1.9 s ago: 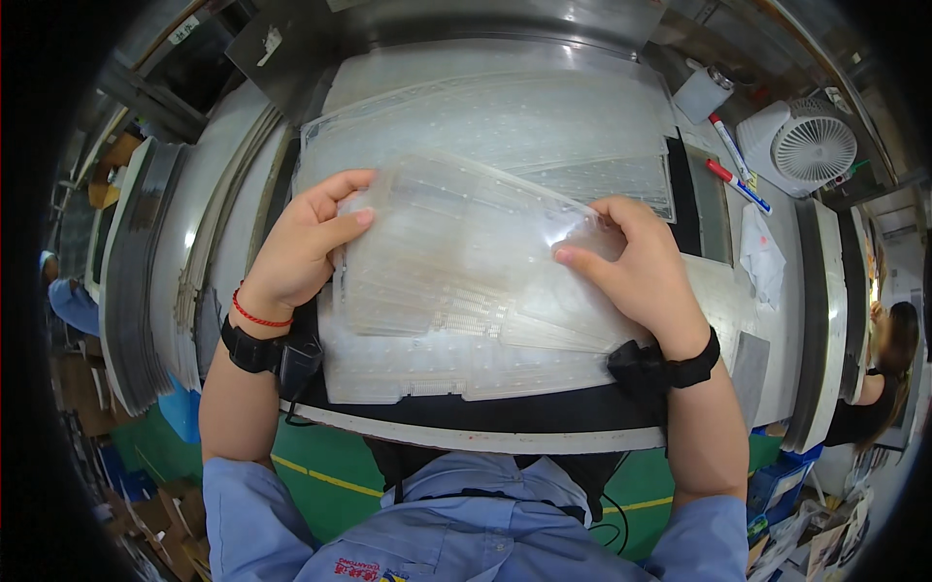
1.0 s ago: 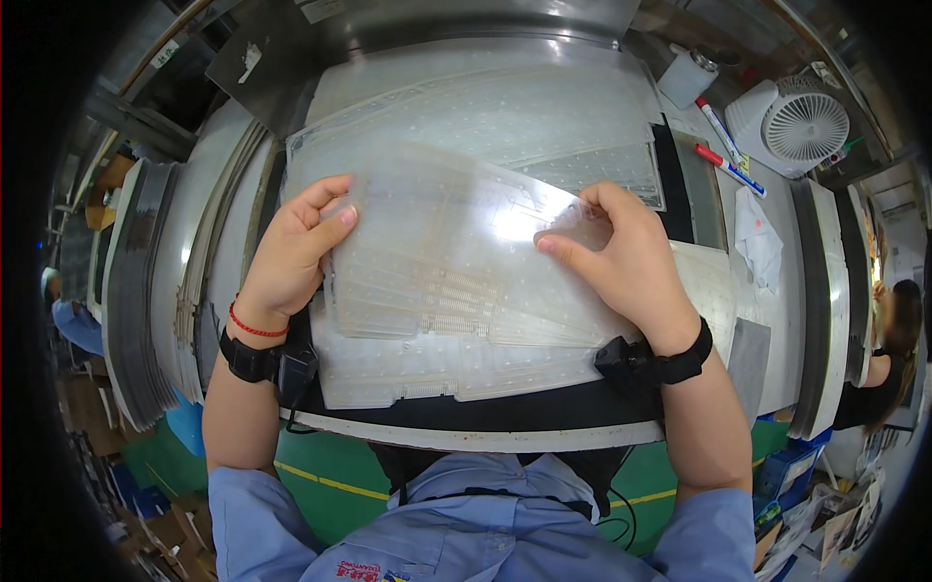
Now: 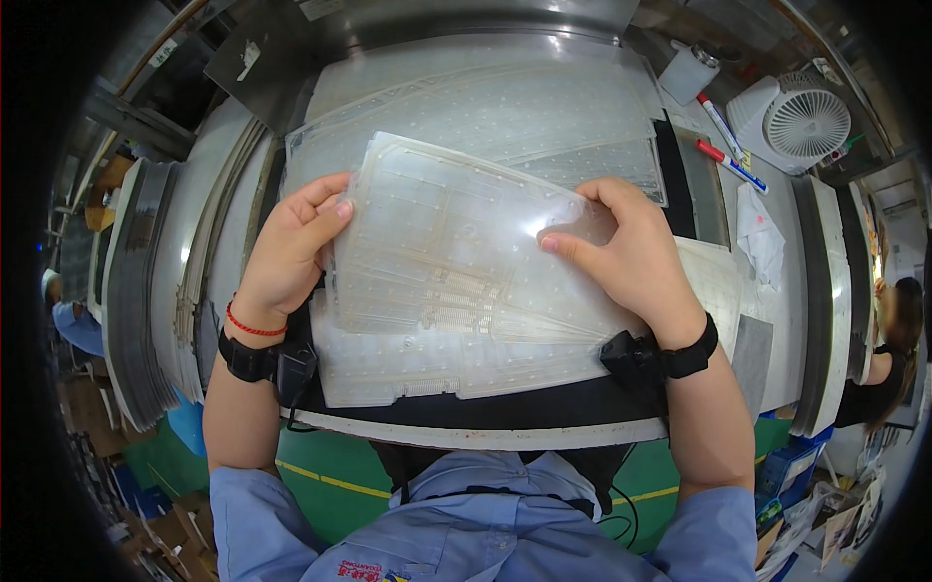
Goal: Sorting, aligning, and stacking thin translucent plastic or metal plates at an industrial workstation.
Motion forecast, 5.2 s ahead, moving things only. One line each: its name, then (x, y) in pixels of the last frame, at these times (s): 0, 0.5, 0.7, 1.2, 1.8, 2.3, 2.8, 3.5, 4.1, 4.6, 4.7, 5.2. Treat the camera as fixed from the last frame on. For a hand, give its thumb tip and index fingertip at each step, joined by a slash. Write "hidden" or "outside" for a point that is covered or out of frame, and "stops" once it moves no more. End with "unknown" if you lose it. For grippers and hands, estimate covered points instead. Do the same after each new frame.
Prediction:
stack of translucent plastic plates: (481, 242) (483, 235) (483, 235) (485, 234) (485, 234) (489, 225) (493, 223) (476, 231) (482, 222) (473, 246) (475, 241) (412, 144)
left hand: (348, 203)/(368, 179) (348, 203)/(368, 181) (344, 203)/(365, 181) (350, 207)/(369, 179) (347, 204)/(368, 178) (348, 202)/(368, 181) (356, 201)/(374, 182) (352, 198)/(372, 173) (346, 192)/(378, 194) (356, 195)/(380, 185) (358, 200)/(378, 184) (286, 149)/(307, 142)
right hand: (551, 244)/(578, 206) (554, 240)/(582, 205) (555, 241)/(583, 208) (555, 237)/(584, 200) (557, 237)/(584, 206) (563, 229)/(593, 197) (563, 223)/(593, 195) (542, 235)/(573, 204) (551, 225)/(580, 197) (536, 247)/(553, 197) (540, 244)/(556, 195) (537, 289)/(564, 247)

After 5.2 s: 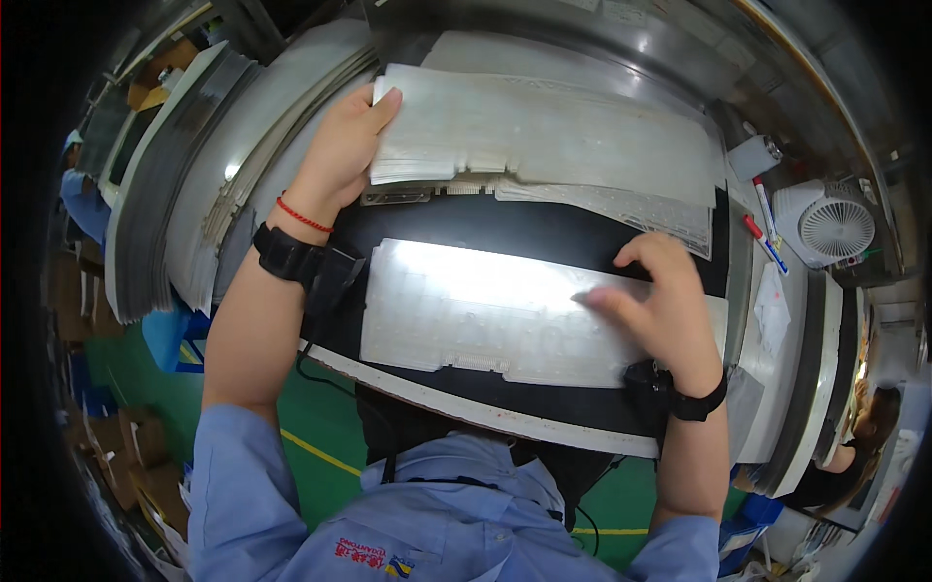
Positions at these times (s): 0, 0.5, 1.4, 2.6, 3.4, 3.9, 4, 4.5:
stack of translucent plastic plates: (546, 134) (539, 138) (578, 129) stops
stack of translucent plastic plates: (517, 317) (513, 321) (522, 323) (560, 257) (567, 251) (566, 253) (565, 268) (564, 290)
left hand: (401, 89)/(419, 92) (375, 78)/(370, 69) (391, 91)/(397, 79) (459, 159)/(481, 150) (457, 162)/(475, 151) (465, 164)/(476, 133) (467, 164)/(476, 131) (459, 164)/(460, 163)
right hand: (598, 296)/(631, 267) (578, 339)/(620, 289) (577, 337)/(612, 288) (616, 269)/(640, 243) (615, 269)/(641, 235) (615, 269)/(641, 236) (617, 267)/(645, 237) (622, 258)/(648, 223)

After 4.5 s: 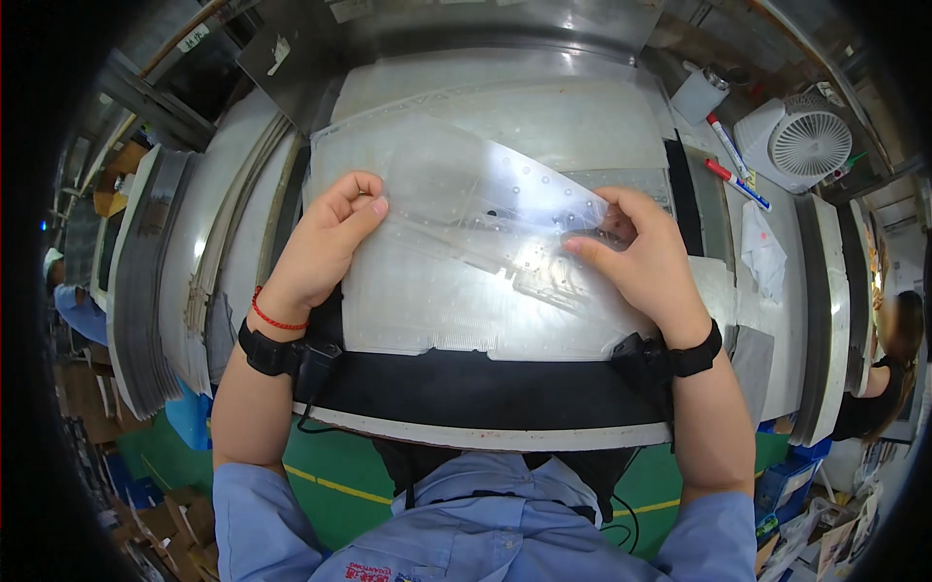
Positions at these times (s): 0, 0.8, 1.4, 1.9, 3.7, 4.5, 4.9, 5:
stack of translucent plastic plates: (495, 306) (495, 306) (495, 306) (495, 306) (495, 306) (504, 294) (502, 286) (501, 285)
single clear perforated plastic sheet: (507, 211) (512, 215) (503, 231) (483, 222) (548, 210) (511, 238) (509, 232) (509, 230)
left hand: (385, 202)/(386, 200) (376, 192)/(392, 213) (391, 214)/(375, 234) (422, 246)/(371, 255) (391, 211)/(404, 225) (384, 209)/(407, 178) (376, 197)/(403, 179) (374, 198)/(400, 178)
right hand: (575, 247)/(594, 202) (575, 237)/(590, 197) (568, 253)/(576, 193) (505, 307)/(519, 182) (601, 236)/(619, 184) (573, 254)/(582, 204) (585, 262)/(582, 216) (585, 258)/(584, 211)

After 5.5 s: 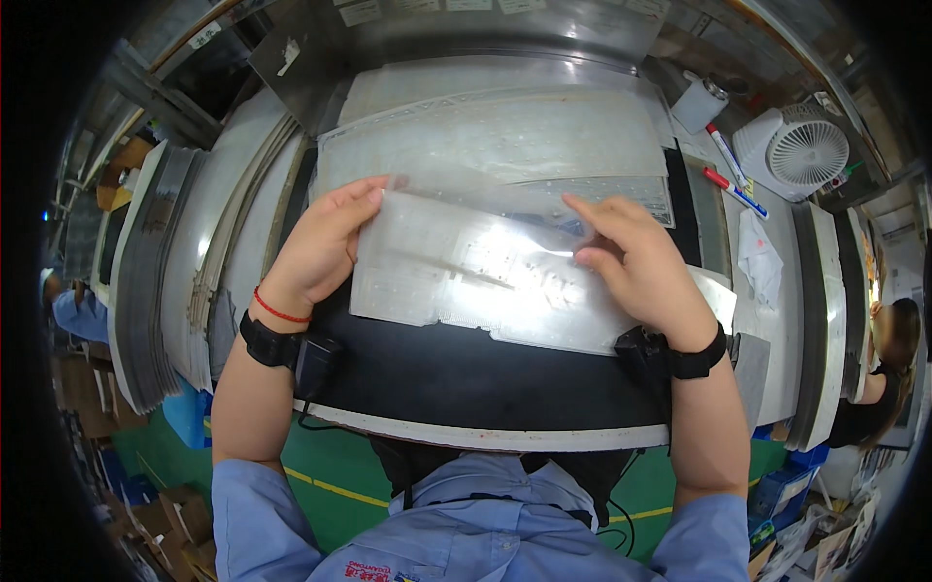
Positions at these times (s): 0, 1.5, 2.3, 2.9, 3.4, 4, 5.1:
stack of translucent plastic plates: (502, 284) (498, 262) (502, 253) (502, 249) (505, 250) (505, 250) (502, 266)
left hand: (381, 198)/(406, 188) (381, 202)/(398, 179) (384, 201)/(401, 182) (376, 194)/(400, 178) (385, 195)/(395, 204) (383, 186)/(393, 214) (356, 163)/(402, 167)
right hand: (588, 256)/(568, 201) (568, 250)/(584, 225) (567, 251)/(593, 212) (567, 249)/(603, 229) (569, 246)/(602, 226) (568, 243)/(596, 202) (502, 290)/(508, 286)

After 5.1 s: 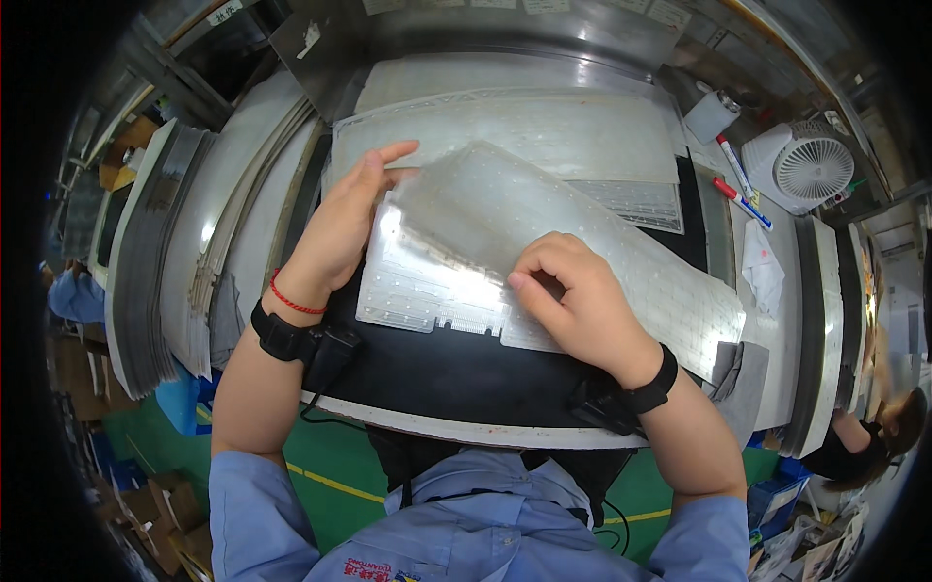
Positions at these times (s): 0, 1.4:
left hand: (377, 151)/(422, 158) (432, 190)/(437, 206)
right hand: (518, 285)/(524, 282) (549, 239)/(540, 230)

